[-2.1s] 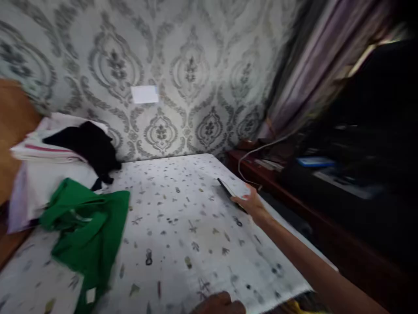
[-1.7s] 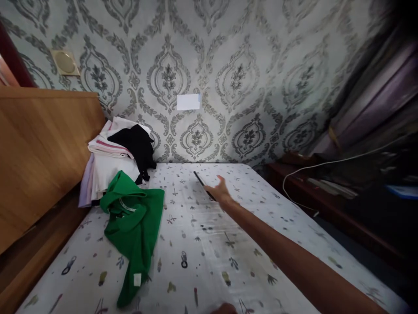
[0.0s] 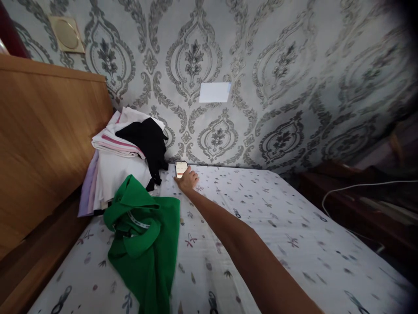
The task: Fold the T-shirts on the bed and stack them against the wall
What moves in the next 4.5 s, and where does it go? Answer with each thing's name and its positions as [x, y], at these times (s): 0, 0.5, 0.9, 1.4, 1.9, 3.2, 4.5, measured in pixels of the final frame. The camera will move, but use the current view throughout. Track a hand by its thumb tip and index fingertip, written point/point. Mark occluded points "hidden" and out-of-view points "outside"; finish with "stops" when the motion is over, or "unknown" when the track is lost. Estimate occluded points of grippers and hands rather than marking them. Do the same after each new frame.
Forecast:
green polo shirt: [144, 240] [144, 240] [144, 242] [143, 248] [246, 282] [254, 275] [267, 234]
right hand: [176, 178]/[189, 168] [176, 176]/[190, 169] [160, 215]/[163, 199] [145, 192]/[145, 197] [263, 196]/[258, 193] [373, 311]/[354, 300] [330, 210]/[338, 220]

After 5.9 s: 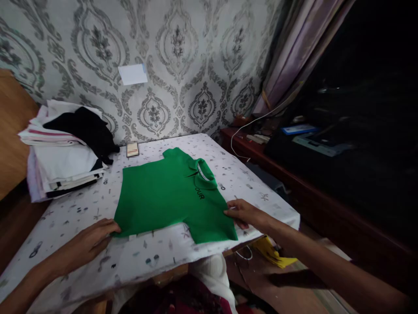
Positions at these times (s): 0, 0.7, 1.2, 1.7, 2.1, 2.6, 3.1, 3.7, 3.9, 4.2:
green polo shirt: [171, 196] [170, 195] [170, 195] [170, 195] [166, 195] [163, 195] [166, 191] stops
left hand: [110, 237]/[119, 233] [137, 180]/[136, 174] [127, 173]/[125, 168] [124, 221]/[113, 239] [116, 232]/[114, 236] [112, 226]/[110, 224] [134, 214]/[138, 205] [140, 218]/[141, 206] [182, 177]/[184, 176] [207, 166]/[214, 170]
right hand: [221, 212]/[226, 215] [204, 179]/[203, 172] [191, 167]/[191, 161] [138, 181]/[135, 179] [130, 167]/[129, 169] [132, 162]/[129, 163] [148, 195]/[141, 191] [202, 202]/[195, 200] [216, 184]/[212, 177] [214, 189]/[210, 184]

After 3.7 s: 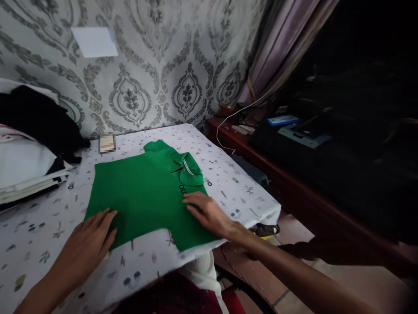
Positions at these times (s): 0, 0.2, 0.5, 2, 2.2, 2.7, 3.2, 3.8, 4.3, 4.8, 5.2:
left hand: [116, 230]/[119, 213] [165, 178]/[168, 175] [193, 161]/[200, 165] [117, 171]/[114, 163] [117, 172]/[114, 163] [130, 182]/[131, 169] [111, 188]/[106, 175] [104, 205]/[106, 187] [111, 165]/[111, 166] [96, 174]/[102, 174] [91, 179]/[99, 178]
right hand: [189, 205]/[181, 202] [204, 181]/[199, 174] [201, 187]/[197, 181] [157, 165]/[157, 164] [158, 146]/[160, 144] [163, 140]/[163, 139] [153, 150]/[152, 145] [153, 157]/[150, 155] [158, 138]/[159, 137] [168, 152]/[166, 149] [173, 175]/[169, 176]

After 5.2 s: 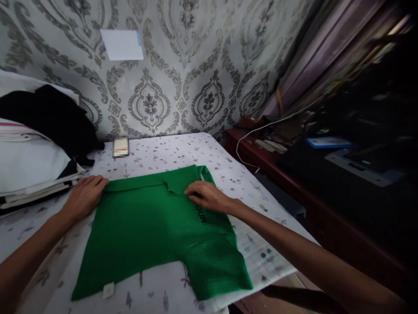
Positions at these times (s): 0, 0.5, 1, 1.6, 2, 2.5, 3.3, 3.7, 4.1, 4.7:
green polo shirt: [160, 222] [160, 219] [160, 219] [160, 219] [155, 206] [153, 209] [154, 211] [159, 215] [155, 210] [162, 205]
left hand: [100, 187]/[108, 186] [113, 180]/[117, 172] [126, 205]/[127, 189] [82, 294]/[100, 278] [96, 235]/[99, 229] [94, 244]/[95, 236] [178, 188]/[178, 186] [187, 190]/[184, 183] [197, 214]/[199, 199] [162, 230]/[161, 205]
right hand: [190, 194]/[184, 195] [173, 176]/[172, 170] [181, 184]/[175, 175] [246, 269]/[231, 268] [205, 186]/[208, 192] [210, 200]/[205, 184] [217, 209]/[213, 188] [230, 207]/[222, 195] [236, 214]/[226, 197] [176, 199]/[173, 186]

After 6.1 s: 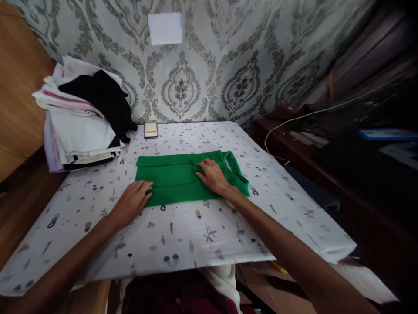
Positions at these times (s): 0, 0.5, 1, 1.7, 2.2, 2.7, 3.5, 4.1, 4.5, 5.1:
green polo shirt: [188, 179] [187, 179] [187, 178] [190, 176] [188, 176] [197, 172] [213, 176] stops
left hand: [151, 192]/[154, 186] [145, 188]/[143, 193] [147, 185]/[148, 180] [141, 164]/[144, 163] [142, 158]/[140, 158] [159, 143]/[157, 138] [218, 150]/[212, 148] [229, 146]/[216, 150] [217, 149]/[215, 147] [202, 165]/[201, 155]
right hand: [197, 172]/[194, 166] [199, 168]/[198, 168] [197, 165]/[194, 159] [144, 203]/[144, 196] [142, 202]/[140, 199] [172, 180]/[174, 177] [232, 180]/[230, 178] [234, 181]/[234, 183] [244, 185]/[242, 179] [204, 167]/[207, 158]

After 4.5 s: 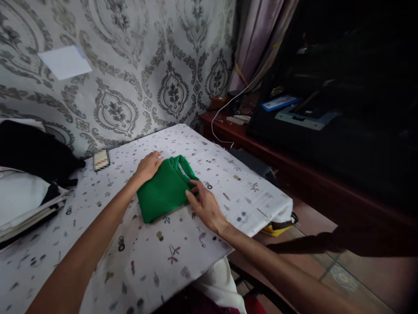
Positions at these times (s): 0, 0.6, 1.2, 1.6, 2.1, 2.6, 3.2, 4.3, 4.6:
left hand: [162, 161]/[162, 159] [156, 180]/[154, 170] [161, 212]/[157, 193] [143, 229]/[154, 216] [136, 233]/[145, 226] [146, 215]/[150, 203] [139, 188]/[147, 178] [140, 208]/[158, 202] [139, 200]/[154, 192]
right hand: [186, 190]/[186, 183] [153, 184]/[158, 172] [155, 185]/[158, 173] [154, 186]/[157, 173] [154, 186]/[157, 173] [154, 187]/[158, 173] [154, 190]/[154, 175] [188, 197]/[173, 194] [192, 191]/[178, 185]

